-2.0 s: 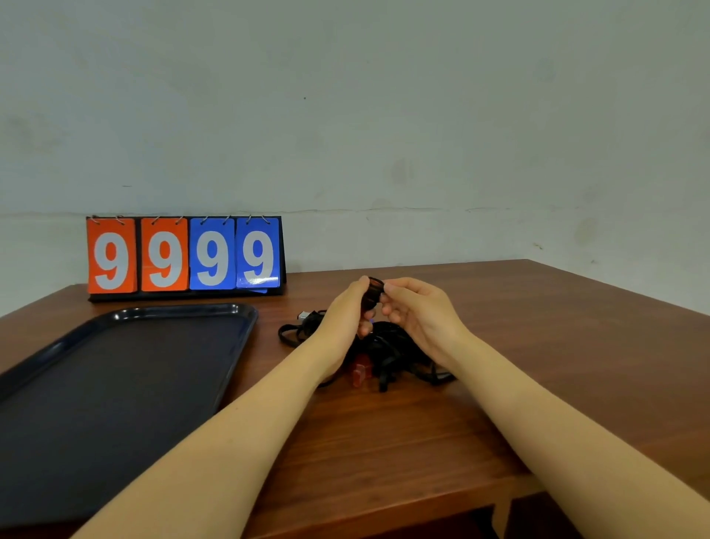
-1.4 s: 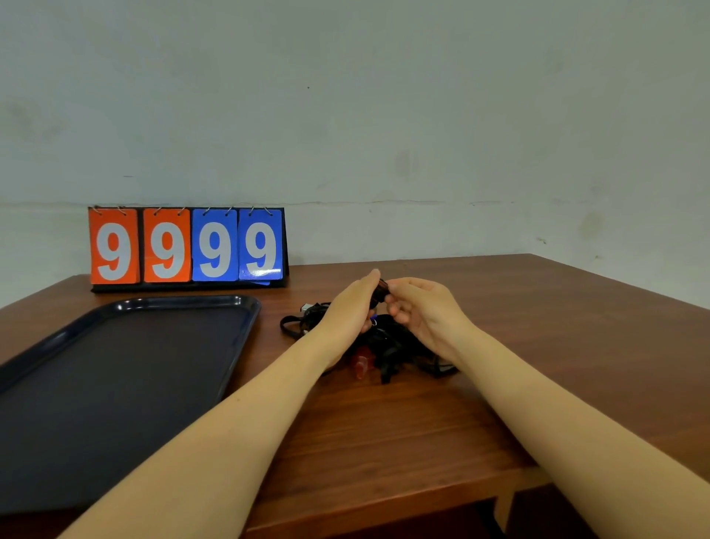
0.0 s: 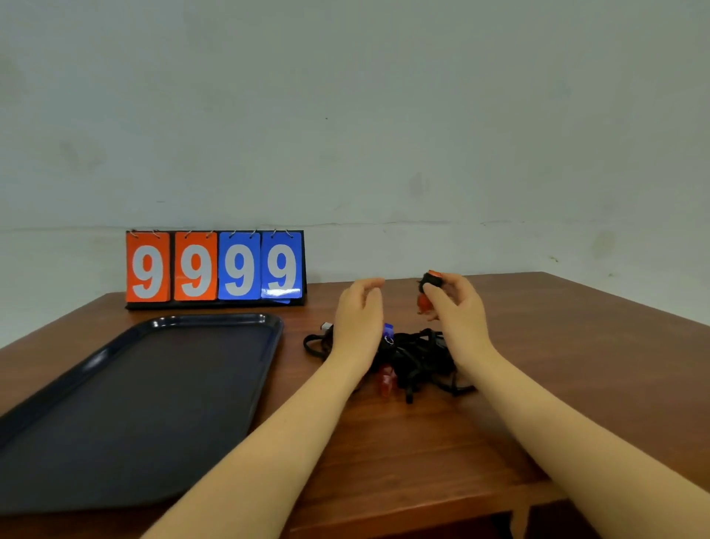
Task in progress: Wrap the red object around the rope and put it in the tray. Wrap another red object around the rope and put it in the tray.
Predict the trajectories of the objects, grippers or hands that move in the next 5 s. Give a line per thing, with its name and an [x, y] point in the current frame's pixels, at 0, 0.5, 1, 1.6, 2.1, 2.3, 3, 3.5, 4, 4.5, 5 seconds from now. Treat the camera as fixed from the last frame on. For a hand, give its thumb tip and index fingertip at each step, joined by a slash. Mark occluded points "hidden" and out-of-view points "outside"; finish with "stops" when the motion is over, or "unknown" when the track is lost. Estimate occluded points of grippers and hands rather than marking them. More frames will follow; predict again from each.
red whistle with black lanyard: [428, 293] [268, 353] [28, 460] [21, 462] stops
red whistle with black lanyard: [386, 381] [386, 381] [386, 381] [386, 381] [386, 381] [387, 372] [358, 309] [341, 303] [299, 296] [329, 291] [305, 313]
red whistle with black lanyard: hidden hidden hidden hidden hidden hidden hidden hidden [361, 342] [390, 354] [422, 368]
blue whistle with black lanyard: [387, 331] [387, 331] [387, 331] [387, 331] [387, 331] [387, 331] [387, 331] [393, 330] [400, 329] [407, 328] [407, 328]
tangled bunch of black lanyards and whistles: [408, 356] [408, 356] [408, 356] [408, 356] [408, 356] [400, 353] [421, 349] [388, 344] [415, 345] [399, 346] [408, 348]
left hand: [372, 288]/[386, 275] [188, 329]/[207, 323] outside/[7, 418] [7, 401]/[35, 384] [345, 363]/[359, 358] [400, 375]/[402, 353] [343, 305]/[361, 297] [333, 296]/[333, 279] [295, 291]/[298, 284] [317, 285]/[332, 279] [325, 295]/[326, 297]
right hand: [426, 284]/[426, 274] [257, 343]/[257, 334] [9, 431]/[42, 419] [166, 373]/[154, 365] [413, 375]/[405, 353] [417, 370]/[411, 361] [464, 314]/[445, 311] [378, 328]/[376, 332] [452, 292]/[437, 309] [384, 320]/[378, 294] [397, 310]/[393, 324]

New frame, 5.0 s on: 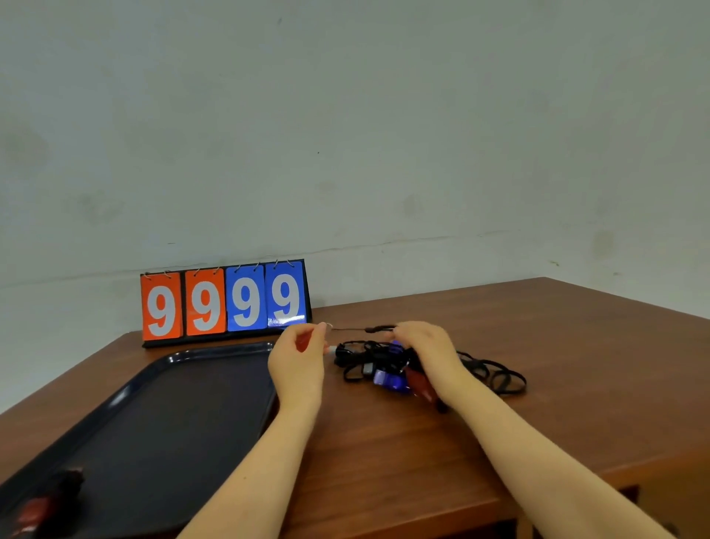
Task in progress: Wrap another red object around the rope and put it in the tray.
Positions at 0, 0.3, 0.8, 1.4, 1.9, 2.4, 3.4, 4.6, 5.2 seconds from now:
red whistle with black lanyard: [304, 340] [298, 351] [344, 370] [344, 361] [333, 356] [338, 358] [349, 363] [339, 381] [362, 398]
red whistle with black lanyard: [420, 385] [431, 378] [446, 405] [399, 391] [362, 379] [382, 385] [363, 392] [397, 386] [415, 401]
tangled bunch of black lanyards and whistles: [405, 366] [404, 367] [396, 370] [390, 371] [403, 366] [406, 371] [399, 369] [394, 367] [399, 376]
left hand: [321, 321]/[322, 324] [311, 333]/[313, 338] [342, 331]/[355, 339] [339, 322]/[356, 338] [315, 318]/[333, 324] [327, 321]/[341, 323] [339, 329]/[352, 343] [332, 334]/[315, 322] [371, 341]/[378, 365]
right hand: [392, 330]/[390, 344] [466, 286]/[458, 296] [394, 329]/[386, 350] [391, 337]/[383, 345] [414, 316]/[403, 325] [417, 314]/[412, 345] [390, 331]/[384, 333] [427, 315]/[417, 315] [413, 324]/[405, 322]

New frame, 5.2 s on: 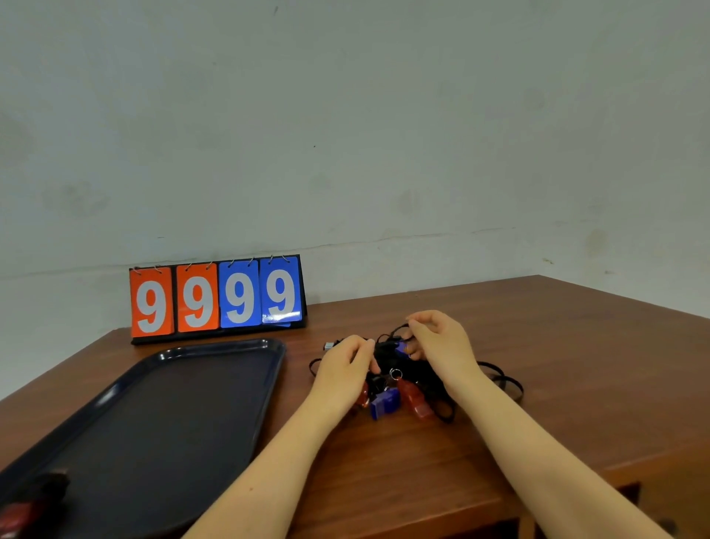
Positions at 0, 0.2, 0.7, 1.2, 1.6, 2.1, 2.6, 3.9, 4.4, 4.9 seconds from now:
red whistle with black lanyard: [362, 396] [361, 396] [357, 394] [356, 379] [352, 374] [362, 379] [360, 378] [357, 373] [361, 381] [341, 366]
red whistle with black lanyard: [415, 399] [415, 399] [407, 371] [387, 362] [403, 361] [411, 372] [398, 380] [391, 363] [404, 353] [400, 361]
tangled bunch of black lanyards and whistles: [399, 373] [399, 372] [396, 370] [402, 371] [396, 375] [399, 377] [398, 381] [386, 383] [390, 377] [375, 375]
left hand: [371, 338]/[378, 362] [369, 338]/[378, 354] [373, 337]/[378, 348] [360, 323]/[369, 343] [346, 319]/[357, 341] [375, 322]/[385, 324] [378, 333]/[384, 341] [367, 330]/[374, 338] [377, 327]/[388, 334] [340, 315]/[351, 328]
right hand: [413, 321]/[405, 319] [410, 317]/[412, 325] [415, 311]/[406, 326] [408, 305]/[401, 316] [420, 294]/[410, 305] [410, 309]/[403, 318] [392, 321]/[384, 327] [386, 325]/[384, 330] [392, 318]/[386, 331] [388, 324]/[382, 335]

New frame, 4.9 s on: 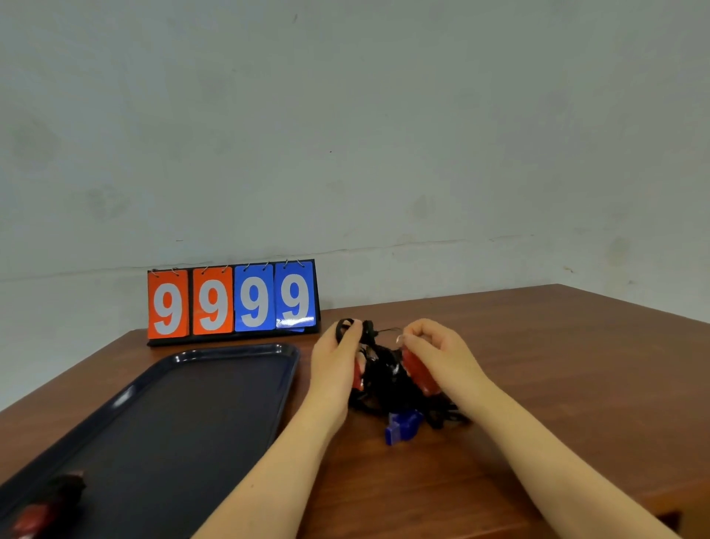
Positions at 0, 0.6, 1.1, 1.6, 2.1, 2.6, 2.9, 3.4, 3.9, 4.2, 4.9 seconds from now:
red whistle with black lanyard: [357, 373] [363, 397] [360, 380] [352, 373] hidden hidden hidden [384, 416] [389, 404] [371, 378] [377, 382]
red whistle with black lanyard: [418, 370] [456, 337] [467, 357] [450, 327] [443, 332] [454, 331] [442, 332] [427, 350] [405, 351] [378, 328] [384, 349]
tangled bunch of black lanyards and whistles: [393, 385] [414, 380] [417, 383] [411, 378] [411, 382] [424, 387] [418, 385] [419, 394] [423, 399] [410, 392] [415, 392]
left hand: [357, 321]/[369, 335] [378, 330]/[384, 340] [360, 327]/[372, 340] [342, 321]/[354, 329] [377, 335]/[397, 341] [410, 345]/[417, 354] [398, 335]/[409, 336] [411, 344]/[415, 355] [400, 334]/[414, 363] [371, 319]/[392, 329] [384, 324]/[395, 353]
right hand: [406, 332]/[400, 343] [451, 313]/[440, 315] [444, 359]/[444, 350] [447, 335]/[439, 320] [440, 326]/[433, 330] [453, 321]/[441, 331] [437, 326]/[418, 332] [424, 346]/[409, 334] [417, 346]/[408, 333] [408, 367]/[406, 371] [416, 355]/[406, 353]

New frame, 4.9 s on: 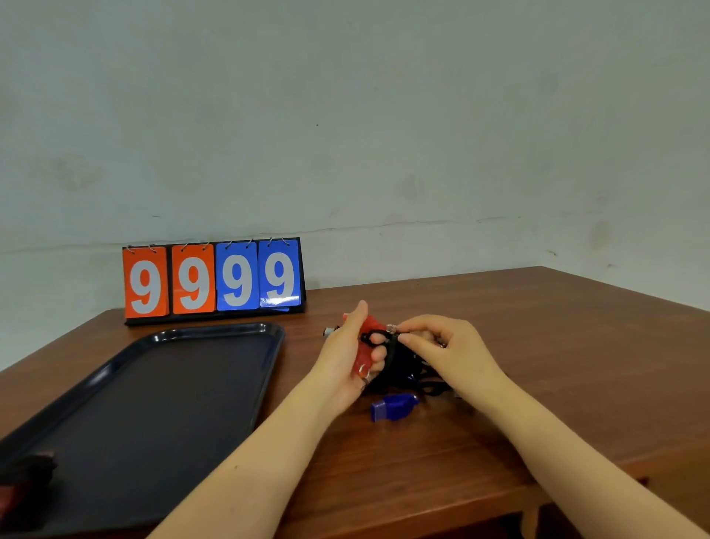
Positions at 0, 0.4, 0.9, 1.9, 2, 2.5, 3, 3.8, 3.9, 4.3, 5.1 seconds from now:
red whistle with black lanyard: [362, 360] [367, 399] [369, 398] [365, 379] [366, 381] [349, 364] [334, 349] [347, 354] [333, 332] [269, 231] [283, 341]
red whistle with black lanyard: [369, 327] [397, 343] [395, 354] [386, 336] [388, 342] [457, 294] [496, 301] [469, 337] [466, 340] [453, 358] [453, 358]
blue whistle with black lanyard: hidden hidden hidden hidden hidden hidden hidden hidden hidden [443, 299] [504, 267]
tangled bunch of black lanyards and whistles: [399, 369] [406, 371] [408, 372] [404, 371] [406, 372] [414, 363] [401, 361] [387, 363] [382, 360] [409, 327] [407, 367]
left hand: [370, 302]/[381, 331] [396, 317]/[408, 335] [397, 322]/[406, 338] [383, 309]/[394, 307] [388, 312]/[401, 309] [389, 321]/[396, 337] [316, 291]/[335, 309] [354, 266]/[378, 269] [363, 240]/[388, 248] [247, 164]/[276, 168] [305, 280]/[319, 297]
right hand: [401, 332]/[391, 330] [413, 321]/[404, 327] [408, 326]/[401, 332] [391, 336]/[384, 326] [394, 332]/[387, 328] [475, 291]/[467, 292] [500, 302]/[491, 295] [386, 328]/[381, 311] [364, 317]/[375, 325] [390, 273]/[399, 292] [464, 227]/[450, 241]

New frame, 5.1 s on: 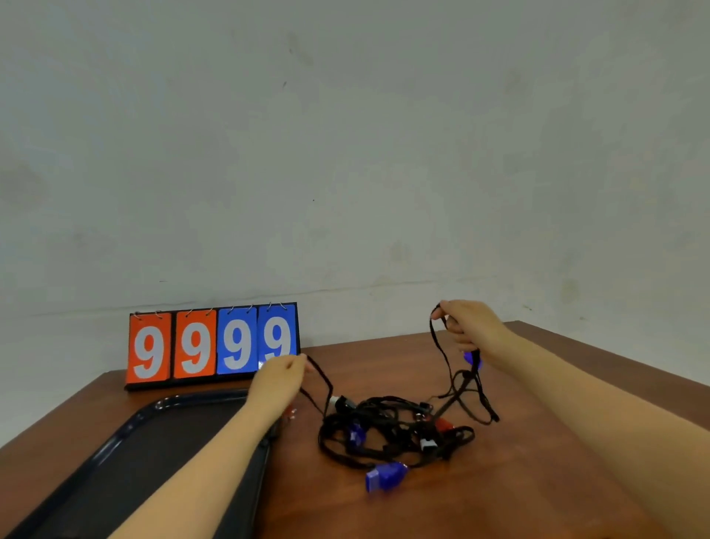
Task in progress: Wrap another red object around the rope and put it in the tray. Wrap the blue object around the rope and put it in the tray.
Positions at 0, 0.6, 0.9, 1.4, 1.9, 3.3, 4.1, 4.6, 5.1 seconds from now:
red whistle with black lanyard: [286, 413] [304, 424] [304, 424] [304, 424] [304, 424] [304, 424] [304, 424] [304, 424] hidden
blue whistle with black lanyard: [472, 358] [368, 439] [368, 442] [368, 453] [368, 453] [261, 300] [303, 338] [360, 324] [354, 355]
tangled bunch of black lanyards and whistles: [392, 431] [392, 431] [392, 431] [392, 431] [383, 444] [401, 439] stops
left hand: [305, 352]/[317, 366] [381, 342]/[401, 351] [388, 343]/[400, 349] [373, 420]/[376, 419] [329, 418]/[330, 436] [266, 293]/[283, 297] [296, 336]/[307, 339] [356, 310]/[367, 318] [358, 339]/[364, 351]
right hand: [443, 306]/[432, 318] [413, 303]/[404, 324] [418, 296]/[409, 313] [425, 409]/[430, 382] [389, 438]/[384, 427] [394, 388]/[407, 410] [430, 285]/[425, 303] [381, 367]/[362, 363] [408, 347]/[407, 372]

